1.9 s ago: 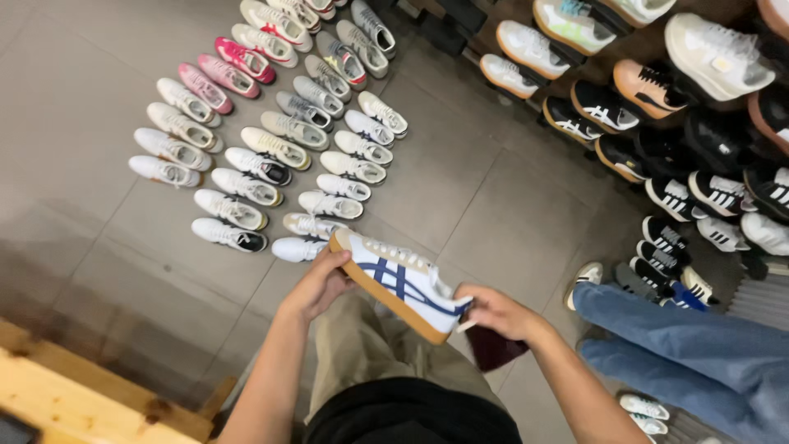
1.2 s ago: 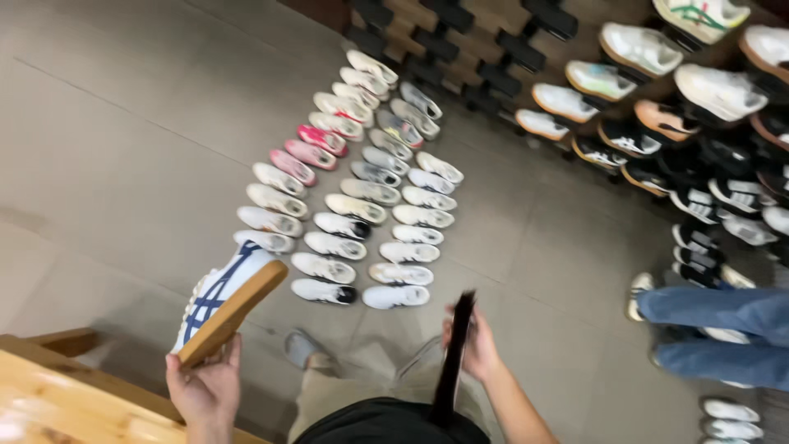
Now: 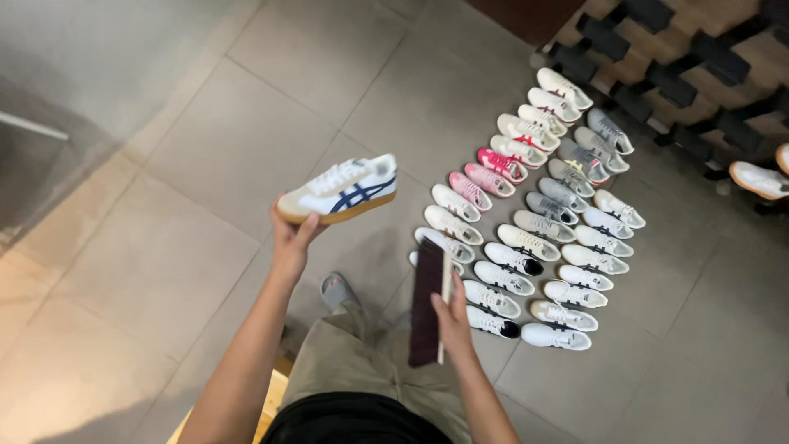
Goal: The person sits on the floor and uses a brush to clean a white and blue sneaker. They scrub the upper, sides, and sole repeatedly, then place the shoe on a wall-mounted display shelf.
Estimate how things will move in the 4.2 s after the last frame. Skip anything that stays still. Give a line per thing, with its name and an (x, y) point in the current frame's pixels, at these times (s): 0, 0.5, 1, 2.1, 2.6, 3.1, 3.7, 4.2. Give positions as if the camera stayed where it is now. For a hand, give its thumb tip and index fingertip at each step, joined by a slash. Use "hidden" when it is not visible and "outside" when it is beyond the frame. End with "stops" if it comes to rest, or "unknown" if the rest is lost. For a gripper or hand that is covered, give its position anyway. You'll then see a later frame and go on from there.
white and blue sneaker with gum sole: (341, 191) (362, 204) (355, 204) (328, 287) (331, 296) (330, 291) (337, 284) (388, 293)
dark-bristled hand brush: (430, 302) (451, 251) (376, 273) (349, 318) (360, 317) (400, 306) (404, 322) (429, 346)
left hand: (315, 220)/(284, 202) (338, 235)/(312, 216) (339, 222)/(321, 198) (307, 319)/(286, 280) (308, 327)/(290, 285) (303, 320)/(290, 283) (301, 307)/(293, 278) (348, 298)/(351, 275)
right hand: (432, 303)/(455, 278) (456, 242)/(472, 227) (378, 277)/(398, 262) (355, 342)/(359, 326) (367, 341)/(372, 327) (403, 317)/(418, 303) (405, 332)/(427, 316) (423, 358)/(445, 352)

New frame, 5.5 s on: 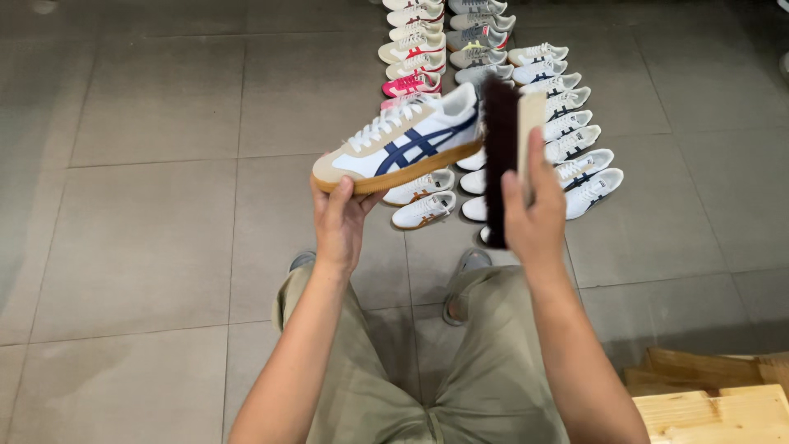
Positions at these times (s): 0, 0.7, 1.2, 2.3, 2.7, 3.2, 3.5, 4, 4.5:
white and blue sneaker with gum sole: (401, 143) (402, 148) (401, 150) (413, 198) (410, 207) (382, 180) (390, 184) (395, 191) (378, 181)
dark-bristled hand brush: (509, 160) (433, 186) (458, 173) (504, 194) (537, 163) (528, 186) (428, 204) (445, 199) (385, 264)
left hand: (347, 184)/(332, 161) (390, 223)/(336, 168) (389, 225)/(359, 182) (365, 276)/(390, 258) (374, 289)/(377, 247) (377, 254)/(332, 207) (391, 257)/(342, 209) (398, 270)/(348, 221) (362, 245)/(318, 211)
right hand: (515, 180)/(539, 135) (458, 229)/(459, 196) (480, 197)/(485, 163) (517, 192)/(501, 155) (553, 169)/(552, 119) (539, 199)/(561, 151) (464, 248)/(452, 224) (478, 239)/(478, 238) (427, 312)/(413, 288)

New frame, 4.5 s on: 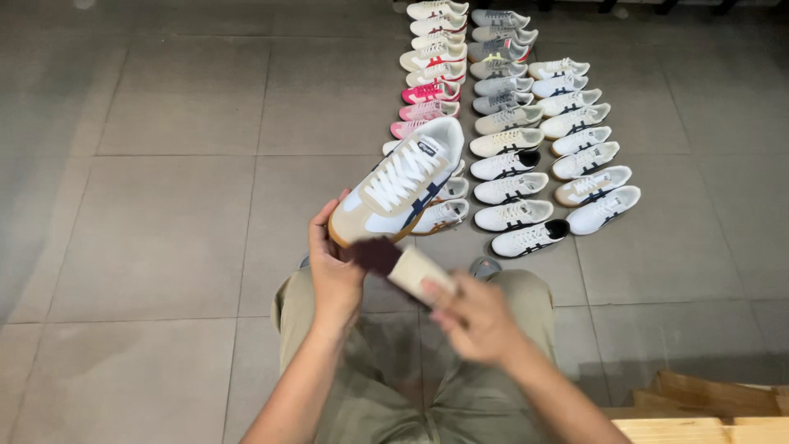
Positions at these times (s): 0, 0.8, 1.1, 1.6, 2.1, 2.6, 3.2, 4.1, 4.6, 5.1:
white and blue sneaker with gum sole: (399, 185) (406, 176) (411, 177) (434, 191) (393, 210) (412, 245) (407, 244) (344, 193) (356, 196) (384, 229)
dark-bristled hand brush: (401, 268) (503, 194) (454, 212) (526, 210) (439, 287) (492, 172) (487, 166) (438, 297) (415, 268) (443, 228)
left hand: (379, 247)/(339, 212) (364, 233)/(349, 212) (358, 233)/(351, 216) (352, 239)/(391, 232) (404, 294)/(398, 236) (428, 322)/(413, 258) (445, 311)/(405, 245) (369, 262)/(363, 205) (370, 254)/(385, 227) (419, 282)/(391, 244)
right hand: (439, 318)/(428, 293) (508, 221)/(527, 185) (480, 247)/(480, 257) (539, 230)/(571, 192) (444, 314)/(474, 262) (509, 205)/(541, 155) (511, 195)/(538, 144) (455, 329)/(475, 283) (433, 297)/(448, 245) (463, 245)/(478, 198)

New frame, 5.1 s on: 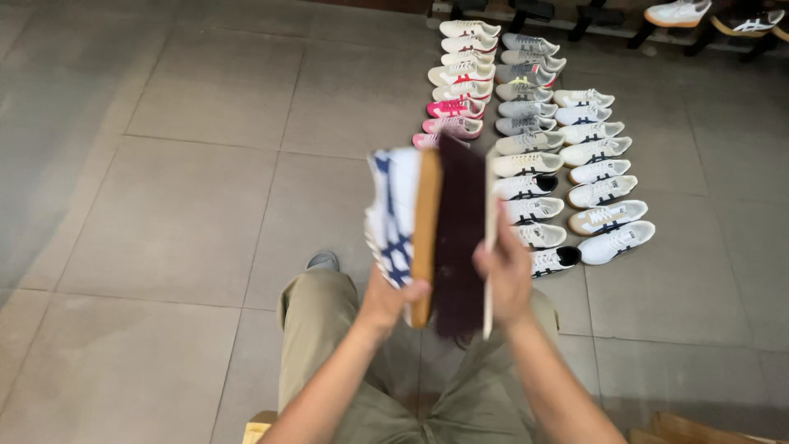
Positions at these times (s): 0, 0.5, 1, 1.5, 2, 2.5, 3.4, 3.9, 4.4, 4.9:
white and blue sneaker with gum sole: (404, 232) (412, 268) (427, 274) (375, 235) (403, 240) (417, 234) (400, 222) (404, 235) (414, 230) (390, 217)
dark-bristled hand brush: (465, 237) (489, 176) (507, 174) (492, 292) (432, 303) (467, 217) (371, 398) (505, 225) (503, 233) (498, 233)
left hand: (435, 287)/(409, 247) (439, 337)/(433, 276) (444, 349)/(435, 286) (338, 261)/(399, 254) (365, 240)/(413, 264) (383, 223)/(432, 255) (376, 214)/(408, 241) (399, 266)/(398, 244) (358, 265)/(353, 205) (333, 246)/(338, 220)
right hand: (483, 255)/(502, 212) (500, 195)/(535, 145) (519, 203)/(557, 156) (514, 327)/(521, 282) (468, 342)/(492, 331) (510, 264)/(495, 244) (426, 416)/(380, 418) (530, 228)/(500, 216) (523, 243)/(491, 223) (509, 232)/(494, 214)

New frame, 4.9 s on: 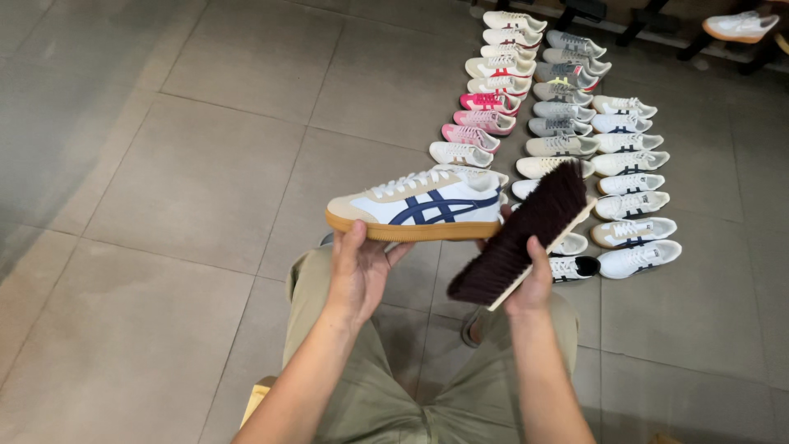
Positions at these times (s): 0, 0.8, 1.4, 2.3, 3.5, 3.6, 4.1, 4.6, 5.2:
white and blue sneaker with gum sole: (419, 206) (420, 209) (412, 195) (419, 203) (423, 246) (424, 248) (439, 260) (424, 249) (419, 248)
dark-bristled hand brush: (524, 237) (517, 238) (448, 268) (509, 262) (531, 219) (533, 225) (494, 208) (522, 184) (495, 225)
left hand: (360, 229)/(365, 204) (415, 270)/(374, 204) (408, 255)/(361, 193) (425, 274)/(385, 203) (416, 323)/(440, 276) (402, 328)/(434, 280) (422, 351)/(439, 283) (393, 315)/(422, 275) (402, 316)/(401, 238)
right hand: (536, 237)/(521, 217) (516, 247)/(553, 206) (458, 304)/(480, 261) (529, 282)/(549, 238) (522, 217)/(507, 188) (526, 217)/(503, 187) (504, 214)/(479, 184) (518, 178)/(499, 145) (516, 218)/(492, 182)

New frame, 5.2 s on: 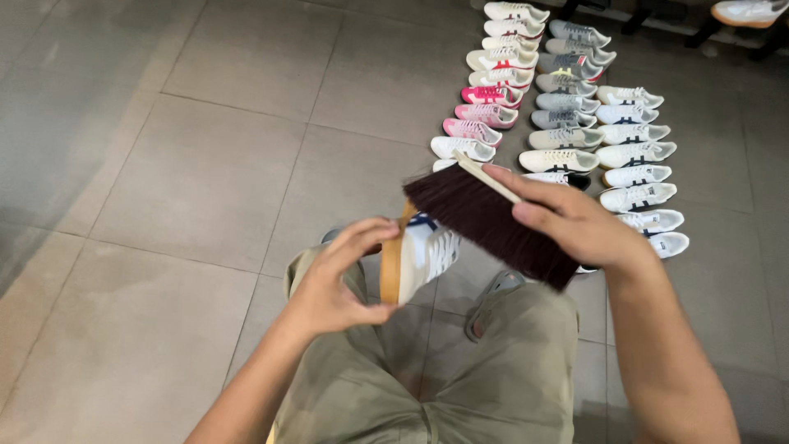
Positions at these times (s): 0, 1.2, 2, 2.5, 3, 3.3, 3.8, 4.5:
white and blue sneaker with gum sole: (417, 247) (378, 183) (383, 199) (386, 196) (384, 200) (377, 221) (393, 297) (383, 288)
dark-bristled hand brush: (493, 222) (505, 177) (458, 217) (501, 198) (480, 248) (492, 242) (478, 214) (424, 343)
left hand: (400, 315)/(398, 236) (378, 255)/(319, 225) (356, 250)/(329, 229) (331, 249)/(328, 220) (297, 221)/(339, 205) (287, 230)/(328, 217) (369, 216)/(416, 222) (387, 201)/(404, 233)
right hand: (515, 215)/(490, 178) (516, 197)/(522, 160) (482, 235)/(477, 212) (524, 224)/(522, 196) (507, 258)/(511, 222) (506, 244)/(510, 208) (493, 229)/(507, 190) (489, 372)/(449, 356)

